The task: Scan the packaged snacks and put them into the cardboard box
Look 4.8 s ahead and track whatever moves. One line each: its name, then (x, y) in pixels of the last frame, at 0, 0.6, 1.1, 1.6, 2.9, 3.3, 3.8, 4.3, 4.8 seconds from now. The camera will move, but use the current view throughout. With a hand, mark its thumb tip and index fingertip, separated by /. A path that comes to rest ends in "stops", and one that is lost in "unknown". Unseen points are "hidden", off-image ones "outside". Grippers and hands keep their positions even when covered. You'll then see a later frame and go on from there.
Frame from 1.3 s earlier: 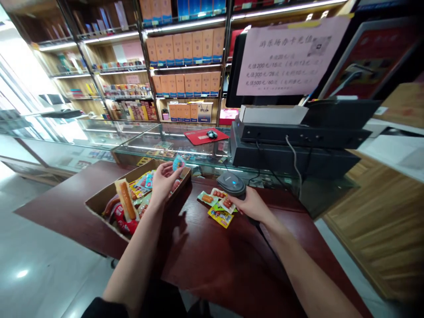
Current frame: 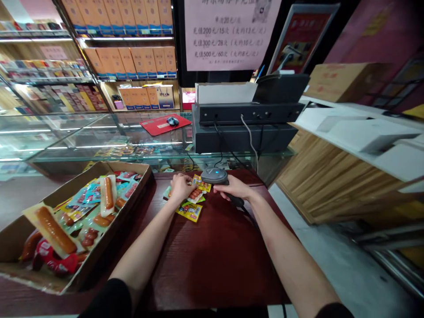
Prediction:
gray barcode scanner: (216, 178) (202, 187) (202, 189) (202, 189) (212, 182) (216, 180) (212, 183) (205, 191) (204, 193)
yellow mini sausage packet: (201, 184) (178, 185) (178, 182) (179, 185) (85, 195) stops
yellow mini sausage packet: (195, 195) (195, 195) (195, 195) (195, 195) (192, 193) (193, 195) (190, 191) (177, 182) (172, 186)
left hand: (196, 185)/(192, 183) (178, 182)/(177, 178) (180, 188)/(177, 183) (179, 187)/(177, 182) (195, 200)/(192, 186) (196, 202)/(198, 191) (185, 193)/(186, 191) (175, 187)/(173, 185) (175, 186)/(174, 186)
right hand: (213, 188)/(216, 191) (200, 201)/(197, 196) (201, 203)/(196, 191) (201, 203)/(196, 191) (210, 195)/(214, 195) (213, 192)/(217, 194) (210, 195)/(213, 195) (205, 204)/(201, 194) (204, 206)/(199, 196)

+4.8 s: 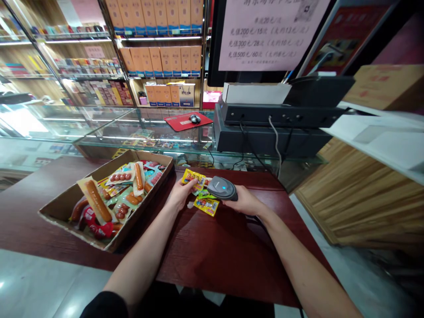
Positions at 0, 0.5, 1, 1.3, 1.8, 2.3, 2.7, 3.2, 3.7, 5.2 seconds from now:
gray barcode scanner: (223, 189) (223, 189) (223, 187) (223, 187) (233, 181) (236, 181) (233, 182) (233, 183) (232, 183) (224, 186)
yellow mini sausage packet: (193, 179) (197, 183) (161, 167) (109, 231) stops
left hand: (197, 179)/(195, 179) (199, 182)/(197, 180) (164, 173)/(161, 168) (106, 164)/(102, 158) (199, 175)/(196, 173) (204, 188)/(209, 180) (205, 182)/(206, 178) (206, 177)/(202, 175) (207, 179)/(201, 177) (144, 180)/(140, 178)
right hand: (223, 202)/(218, 191) (224, 202)/(218, 192) (223, 201)/(220, 193) (222, 202)/(221, 195) (231, 194)/(233, 193) (234, 192)/(233, 189) (232, 194)/(229, 187) (232, 194)/(228, 187) (231, 195)/(228, 187) (223, 201)/(223, 196)

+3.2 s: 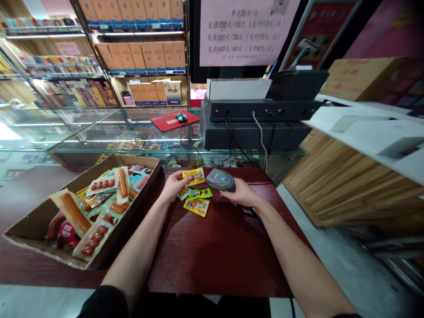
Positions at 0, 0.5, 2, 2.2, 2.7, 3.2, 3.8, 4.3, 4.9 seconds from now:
gray barcode scanner: (221, 181) (221, 182) (213, 185) (215, 183) (219, 182) (217, 185) (217, 185) (215, 185) (211, 190)
yellow mini sausage packet: (193, 177) (195, 178) hidden (94, 223) stops
green snack packet: (184, 193) (184, 193) (184, 193) (184, 193) (184, 192) (180, 191) (179, 189) (178, 184) (180, 184)
left hand: (194, 177)/(191, 175) (195, 179)/(189, 178) (124, 188)/(120, 186) (162, 186)/(158, 184) (184, 186)/(182, 184) (186, 199)/(184, 191) (184, 199)/(182, 191) (174, 183)/(175, 180) (180, 186)/(174, 185)
right hand: (220, 193)/(216, 186) (220, 194)/(216, 186) (212, 201)/(212, 195) (216, 198)/(216, 194) (219, 195)/(218, 191) (217, 197)/(214, 190) (217, 197)/(213, 190) (216, 198)/(212, 191) (213, 204)/(208, 195)

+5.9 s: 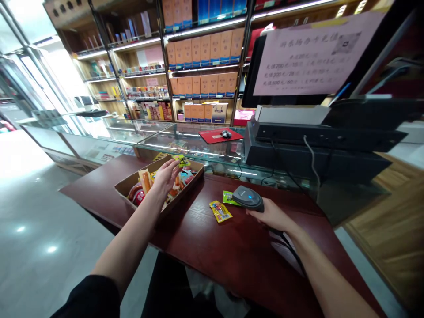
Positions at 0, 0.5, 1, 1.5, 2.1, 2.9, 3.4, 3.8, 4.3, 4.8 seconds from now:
gray barcode scanner: (248, 199) (253, 196) (262, 194) (261, 194) (258, 196) (256, 198) (251, 199) (248, 200) (255, 197) (255, 198)
green snack packet: (230, 198) (230, 198) (230, 198) (238, 198) (231, 186) (230, 186) (196, 169) (187, 174) stops
yellow mini sausage packet: (221, 211) (221, 211) (221, 211) (221, 211) (221, 211) (221, 211) (221, 211) (221, 211) (222, 212) (226, 188)
left hand: (179, 161)/(175, 160) (196, 169)/(193, 168) (238, 193)/(237, 186) (240, 203)/(241, 196) (233, 186)/(229, 181) (232, 184)/(228, 182) (196, 170)/(192, 167) (182, 172)/(180, 170) (221, 213)/(215, 206) (223, 186)/(218, 183)
right hand: (247, 211)/(244, 207) (250, 209)/(252, 208) (259, 205)/(260, 206) (259, 205)/(255, 198) (257, 207)/(253, 200) (255, 209)/(251, 200) (251, 211)/(249, 209) (248, 211)/(245, 206) (254, 209)/(251, 204) (256, 209)/(252, 203)

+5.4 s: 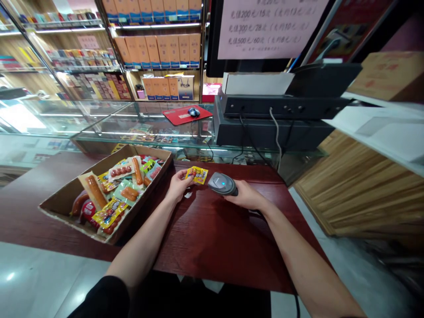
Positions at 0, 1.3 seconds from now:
gray barcode scanner: (223, 185) (202, 190)
left hand: (196, 175)/(192, 172) (138, 190)/(137, 181)
right hand: (226, 197)/(220, 188) (202, 206)/(199, 191)

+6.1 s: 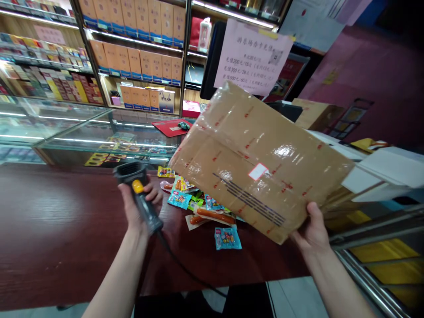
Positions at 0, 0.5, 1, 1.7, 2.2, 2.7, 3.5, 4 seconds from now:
gray barcode scanner: (137, 187) (127, 237) (113, 307) (146, 263) (214, 244) (282, 177) (277, 186) (258, 192)
shallow cardboard box: (260, 165) (90, 230) (110, 229) (154, 209) (148, 209) stops
yellow snack packet: hidden (189, 183) (189, 183) hidden hidden hidden (225, 184) (237, 186)
right hand: (306, 199)/(290, 192) outside/(138, 263) (158, 278)/(169, 252) (175, 267)/(190, 253) (218, 288)/(218, 244) (271, 189)/(272, 189) (277, 194)/(265, 191) (249, 202)/(252, 208)

